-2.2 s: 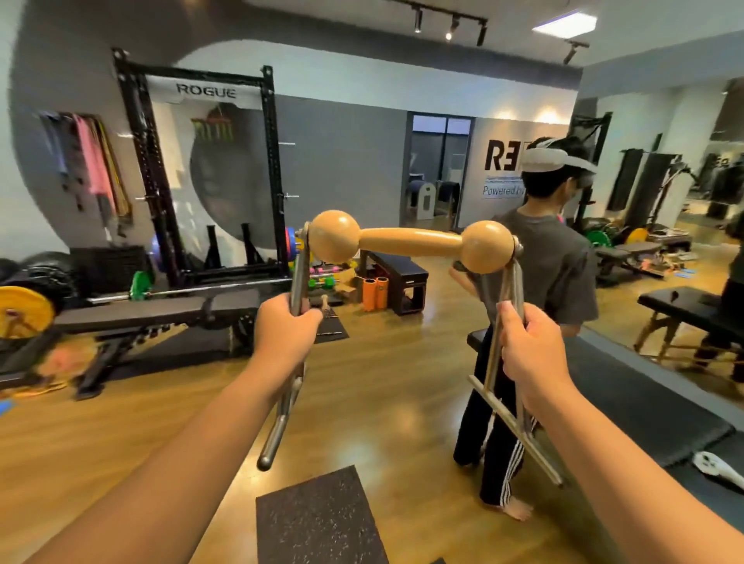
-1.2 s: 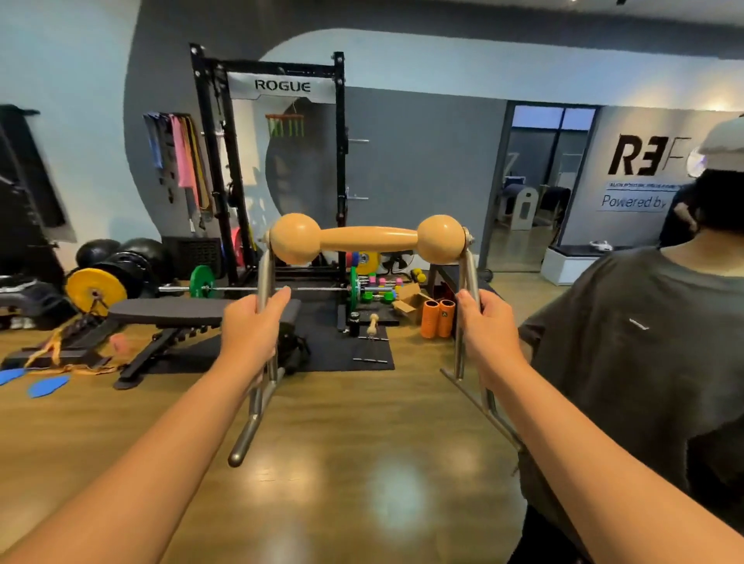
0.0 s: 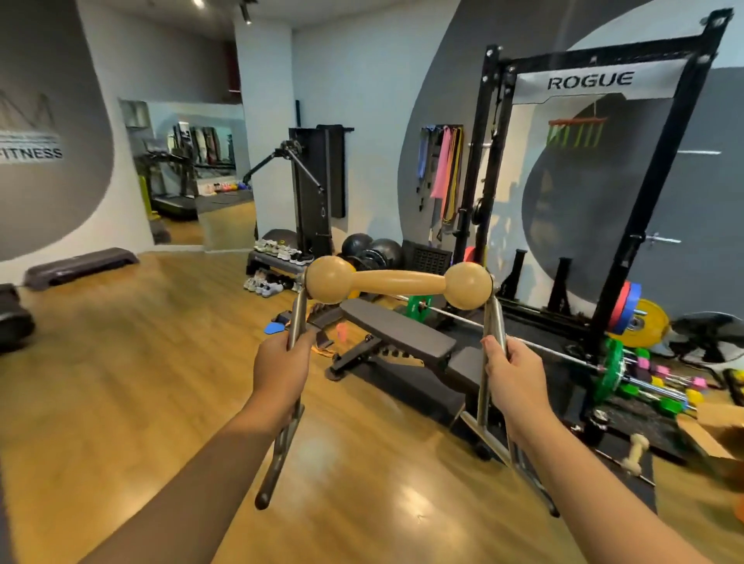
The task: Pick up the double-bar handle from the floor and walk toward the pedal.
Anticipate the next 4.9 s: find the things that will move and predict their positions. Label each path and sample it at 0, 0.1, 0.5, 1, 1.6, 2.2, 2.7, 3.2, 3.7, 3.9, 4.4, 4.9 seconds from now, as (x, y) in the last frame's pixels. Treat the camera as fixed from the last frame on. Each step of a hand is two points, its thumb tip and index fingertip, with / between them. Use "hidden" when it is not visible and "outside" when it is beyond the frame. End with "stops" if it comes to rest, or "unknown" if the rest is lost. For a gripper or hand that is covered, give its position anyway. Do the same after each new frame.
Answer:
wooden double-ball handle on metal legs: (399, 283) (384, 274) (345, 245) (291, 224) (237, 196) (213, 180) (176, 167) (154, 163) (133, 159) (126, 157) (120, 151) (100, 146)
left hand: (309, 330)/(301, 355) (305, 318)/(299, 340) (291, 284)/(292, 301) (251, 261)/(250, 274) (205, 223)/(206, 233) (188, 201)/(189, 208) (153, 184)/(153, 191) (134, 178)/(135, 186) (114, 173)/(116, 178) (106, 169)/(108, 175) (104, 162)/(105, 167) (84, 156)/(85, 161)
right hand: (488, 338)/(479, 353) (465, 321)/(456, 333) (400, 271)/(398, 285) (339, 244)/(336, 250) (278, 212)/(278, 222) (247, 195)/(249, 203) (209, 180)/(211, 187) (184, 175)/(185, 181) (161, 170)/(160, 174) (153, 168)/(152, 171) (145, 161)/(145, 164) (123, 156)/(123, 159)

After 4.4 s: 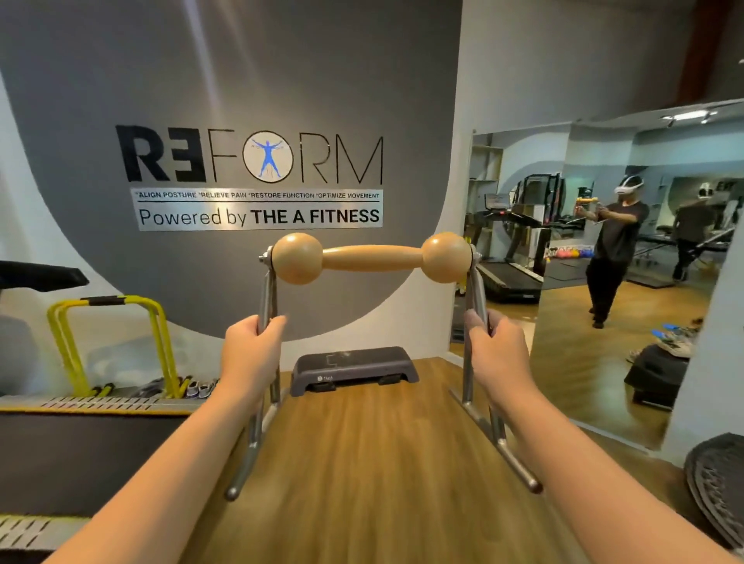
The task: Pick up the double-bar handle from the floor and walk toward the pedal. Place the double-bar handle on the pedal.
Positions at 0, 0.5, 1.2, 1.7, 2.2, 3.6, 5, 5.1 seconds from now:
wooden double-ball handle on metal legs: (372, 258) (364, 221) (361, 217) (350, 218) (340, 239) (332, 328) (330, 337) (330, 337)
left hand: (285, 316)/(277, 339) (314, 251)/(310, 267) (332, 233)/(329, 243) (328, 232)/(326, 241) (322, 248)/(318, 255) (315, 335)/(315, 340) (318, 343)/(312, 344) (320, 339)/(316, 343)
right hand: (471, 312)/(464, 328) (418, 250)/(413, 260) (394, 234)/(393, 244) (377, 230)/(377, 238) (362, 248)/(362, 253) (347, 331)/(347, 333) (343, 342)/(345, 342) (342, 337)/(342, 338)

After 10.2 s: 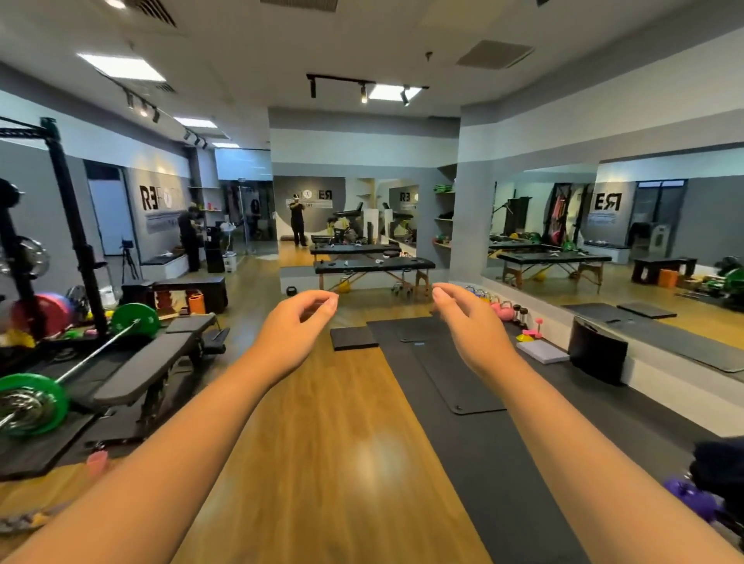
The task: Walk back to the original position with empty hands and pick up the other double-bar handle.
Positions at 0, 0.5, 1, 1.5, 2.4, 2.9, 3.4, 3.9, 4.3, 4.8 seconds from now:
left hand: (331, 299)/(340, 295) (342, 242)/(346, 242) (336, 234)/(339, 230) (348, 239)/(348, 234) (335, 232)/(332, 229) (330, 235)/(327, 232) (307, 235)/(303, 233) (284, 234)/(281, 233) (273, 236)/(269, 234) (253, 232)/(248, 231)
right hand: (437, 288)/(430, 280) (389, 238)/(384, 236) (369, 232)/(365, 225) (368, 237)/(368, 230) (351, 229)/(351, 224) (339, 232)/(339, 227) (316, 232)/(313, 228) (293, 231)/(290, 228) (280, 231)/(277, 229) (258, 229)/(254, 227)

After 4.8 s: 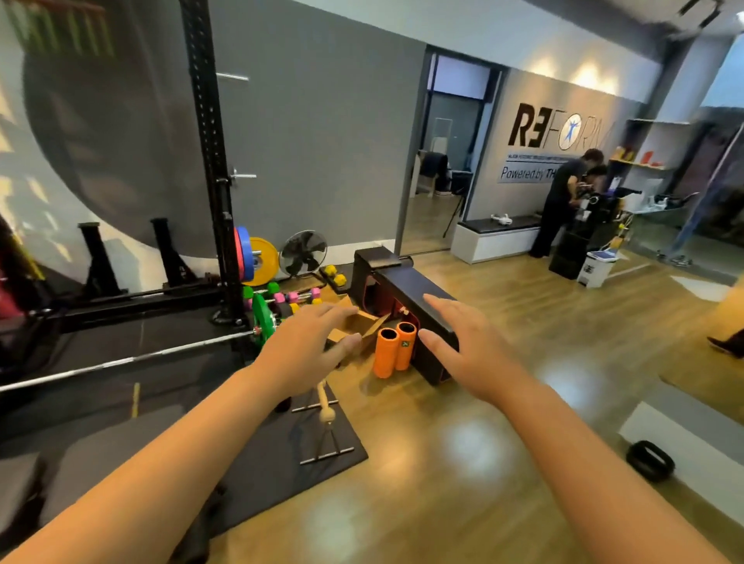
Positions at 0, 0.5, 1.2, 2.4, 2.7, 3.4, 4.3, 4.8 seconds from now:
left hand: (358, 337)/(357, 306) (406, 236)/(404, 221) (402, 212)/(392, 203) (334, 214)/(321, 210) (336, 231)/(321, 231) (332, 284)/(319, 287) (336, 390)/(318, 400) (336, 408)/(313, 418)
right hand: (423, 330)/(427, 292) (439, 239)/(441, 221) (420, 216)/(411, 201) (343, 206)/(328, 199) (331, 222)/(314, 218) (329, 274)/(312, 275) (334, 369)/(313, 368) (330, 388)/(308, 383)

